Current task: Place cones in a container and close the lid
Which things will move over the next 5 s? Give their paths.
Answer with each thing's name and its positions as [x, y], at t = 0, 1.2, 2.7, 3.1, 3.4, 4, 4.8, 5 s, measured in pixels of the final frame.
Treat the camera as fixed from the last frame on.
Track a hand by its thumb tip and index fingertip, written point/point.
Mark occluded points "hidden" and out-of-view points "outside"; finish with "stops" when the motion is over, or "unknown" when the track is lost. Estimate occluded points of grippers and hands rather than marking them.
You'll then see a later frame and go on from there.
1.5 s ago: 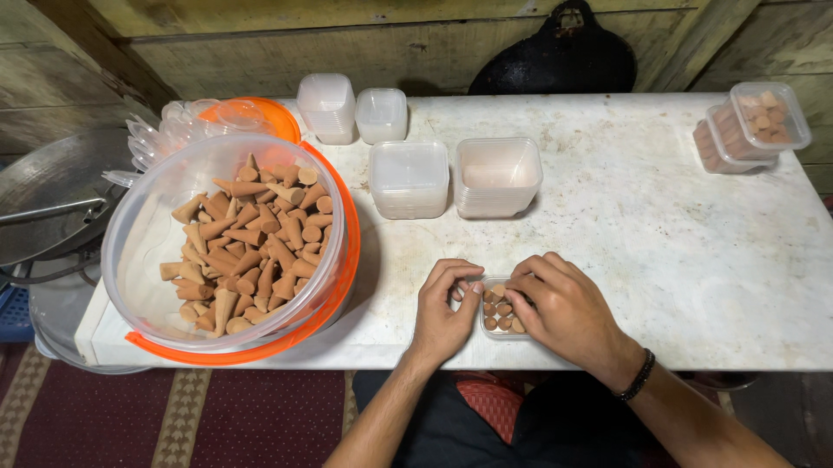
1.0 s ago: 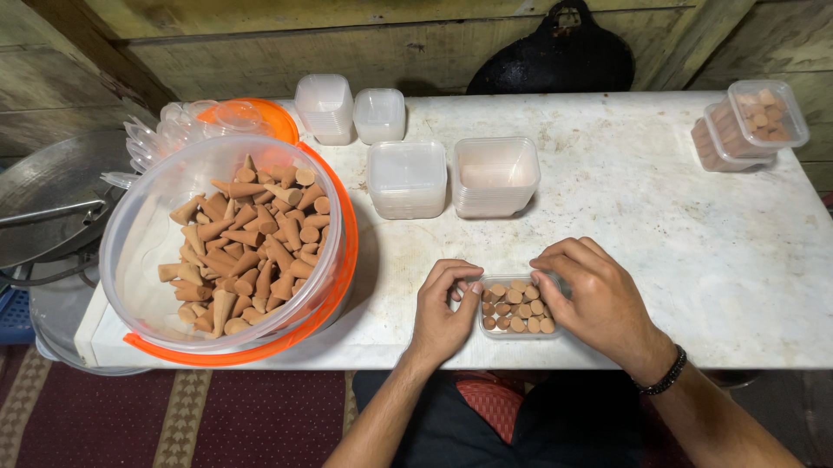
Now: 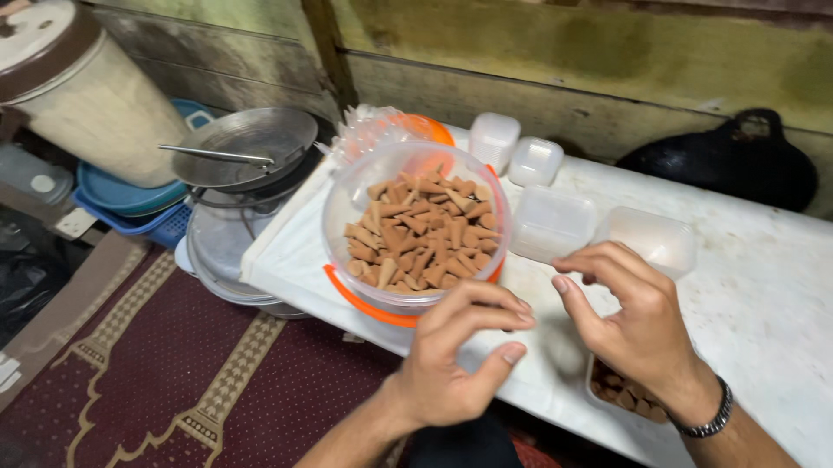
tan cone: hidden hidden hidden [682, 388] [660, 375] hidden hidden hidden
left hand: [519, 340]/[527, 324] [437, 193]/[444, 188] [637, 372]/[642, 376] [603, 337]/[610, 320] [595, 341]/[598, 318] [596, 344]/[600, 322] [597, 346]/[599, 322] [602, 349]/[600, 316]
right hand: [557, 276]/[556, 271] [494, 164]/[499, 118] [666, 403]/[667, 387] [678, 398]/[673, 368] [657, 384]/[651, 364] [624, 387]/[625, 387] [610, 386]/[614, 391] [612, 386]/[618, 390]

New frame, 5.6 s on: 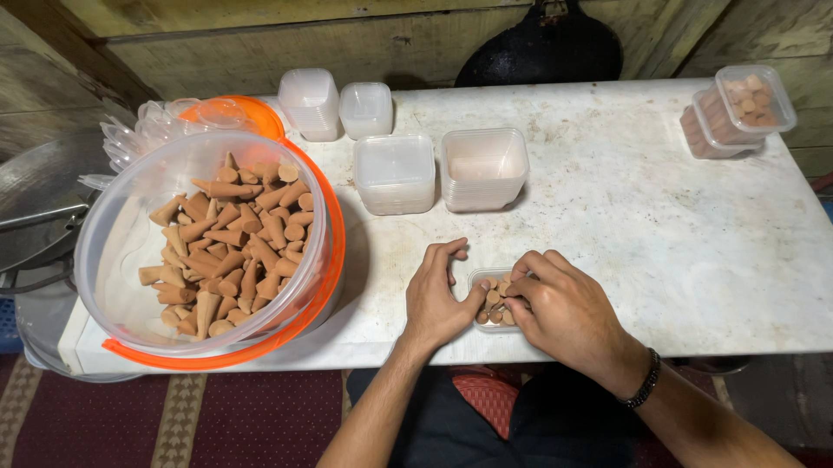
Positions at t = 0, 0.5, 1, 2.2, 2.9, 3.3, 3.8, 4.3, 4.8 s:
tan cone: hidden hidden hidden hidden hidden hidden [308, 188] [496, 287] [515, 305]
left hand: [486, 287]/[466, 244] [477, 284]/[465, 242] [475, 283]/[465, 244] [148, 281]/[147, 248] [290, 191]/[280, 166] [296, 183]/[283, 170] [294, 212]/[269, 190] [491, 297]/[485, 278] [477, 280]/[470, 241]
right hand: [516, 304]/[518, 303] [519, 302]/[525, 302] [530, 294]/[533, 296] [264, 158]/[245, 150] [329, 134]/[309, 117] [341, 135]/[319, 123] [358, 216]/[349, 180] [509, 299]/[496, 293] [522, 312]/[519, 305]

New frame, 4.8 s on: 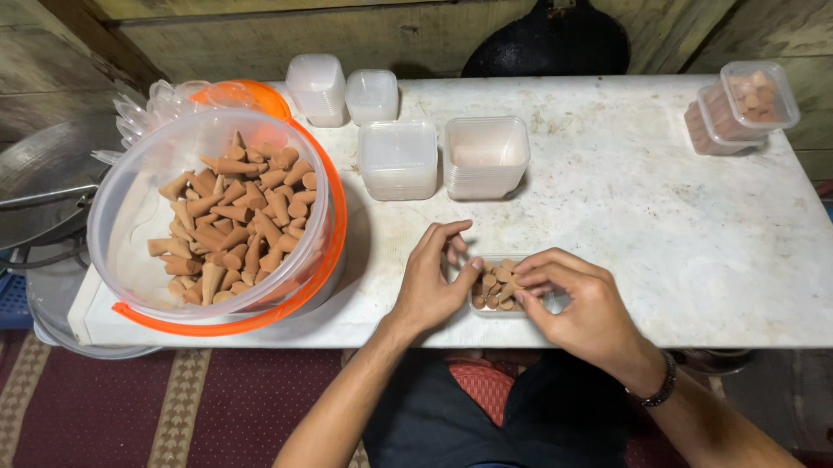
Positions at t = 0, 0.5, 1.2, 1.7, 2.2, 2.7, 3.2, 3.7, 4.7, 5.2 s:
tan cone: [510, 286] [495, 295] [488, 304] stops
left hand: [474, 262]/[469, 223] [476, 278]/[467, 229] [475, 283]/[470, 232] [481, 301]/[476, 233] [482, 302]/[476, 234] [480, 286]/[472, 231] [471, 281]/[467, 228] stops
right hand: [517, 293]/[514, 286] [500, 302]/[498, 302] [498, 312]/[498, 313] [518, 305]/[501, 311] [540, 301]/[518, 308] [540, 298]/[517, 303] [505, 284]/[504, 288] [489, 298]/[495, 301] [488, 278]/[501, 286] [492, 282]/[497, 286]

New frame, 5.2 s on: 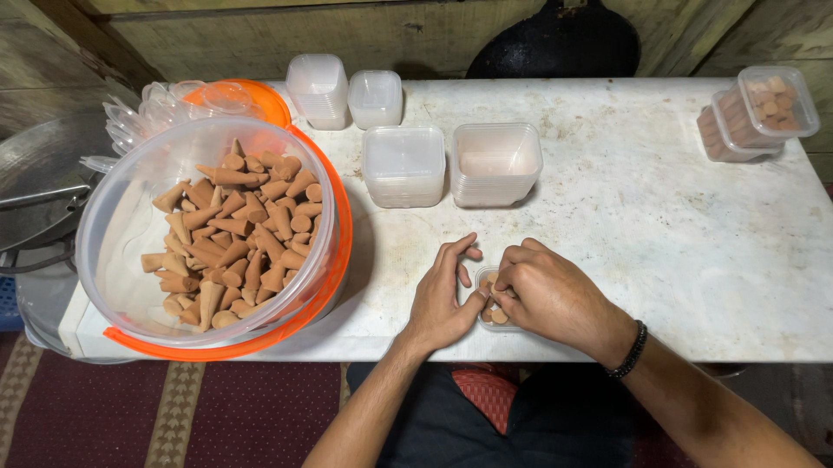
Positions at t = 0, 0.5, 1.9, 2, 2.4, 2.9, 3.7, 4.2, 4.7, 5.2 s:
tan cone: hidden hidden hidden hidden hidden hidden [258, 293] [539, 285] [510, 301] [501, 306]
left hand: [481, 295]/[475, 237] [483, 295]/[475, 238] [95, 225]/[102, 195] [119, 218]/[123, 201] [179, 242]/[174, 237] [197, 279]/[178, 270] [233, 287]/[227, 283] [512, 300]/[521, 291] [484, 286]/[481, 248] [489, 289]/[484, 246]
right hand: [503, 296]/[508, 299] [533, 285]/[531, 284] [217, 177]/[183, 175] [226, 184]/[196, 178] [243, 192]/[218, 186] [242, 195]/[219, 190] [361, 236]/[348, 223] [556, 295]/[557, 271] [526, 310]/[514, 306] [516, 314]/[505, 316]

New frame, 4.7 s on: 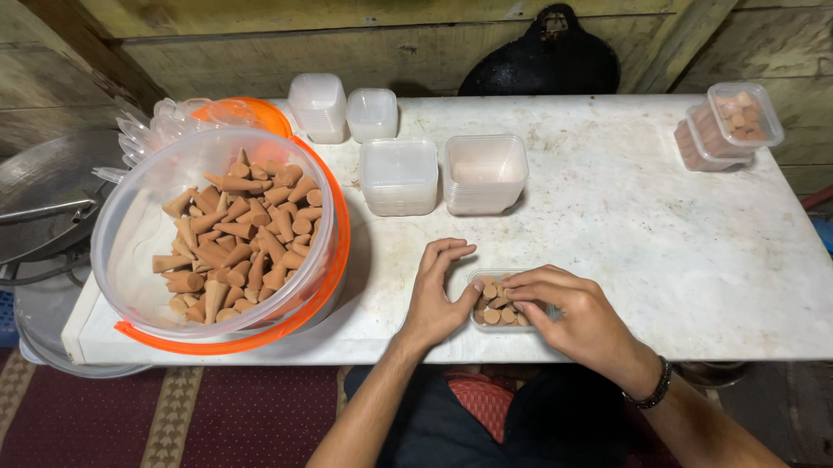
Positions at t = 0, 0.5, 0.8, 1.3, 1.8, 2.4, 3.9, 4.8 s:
left hand: [478, 284]/[474, 248] [483, 287]/[477, 246] [484, 287]/[478, 247] [484, 288]/[479, 248] [482, 287]/[479, 248] [477, 283]/[477, 247] [458, 296]/[460, 264] [134, 248]/[120, 208]
right hand: [518, 303]/[505, 299] [508, 308]/[498, 310] [511, 307]/[501, 311] [521, 308]/[505, 313] [532, 302]/[506, 304] [529, 305]/[504, 308] [550, 290]/[517, 286] [241, 207]/[206, 214]

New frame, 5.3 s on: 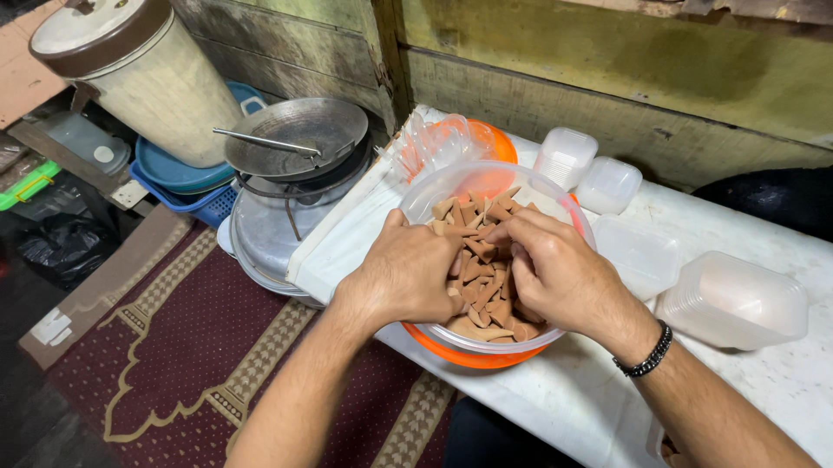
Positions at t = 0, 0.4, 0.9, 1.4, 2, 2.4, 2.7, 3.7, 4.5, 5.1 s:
pale beige cone: [455, 286] [461, 272] [463, 276] [561, 239] [741, 425] [709, 427] [682, 420] [668, 413] [684, 427] [676, 423]
left hand: [460, 299]/[449, 273] [455, 282]/[460, 252] [460, 277]/[459, 240] [458, 264]/[466, 230] [703, 422]/[721, 417] [657, 390]/[672, 378] [656, 397]/[675, 386] [660, 399]/[677, 389] [670, 417]/[686, 393] [664, 410]/[685, 388]
right hand: [522, 251]/[493, 245] [505, 263]/[483, 245] [475, 285]/[459, 262] [575, 253]/[579, 222] [760, 452]/[769, 422] [728, 451]/[721, 426] [690, 434]/[687, 426] [677, 433]/[677, 433] [692, 444]/[697, 450] [696, 441]/[687, 439]

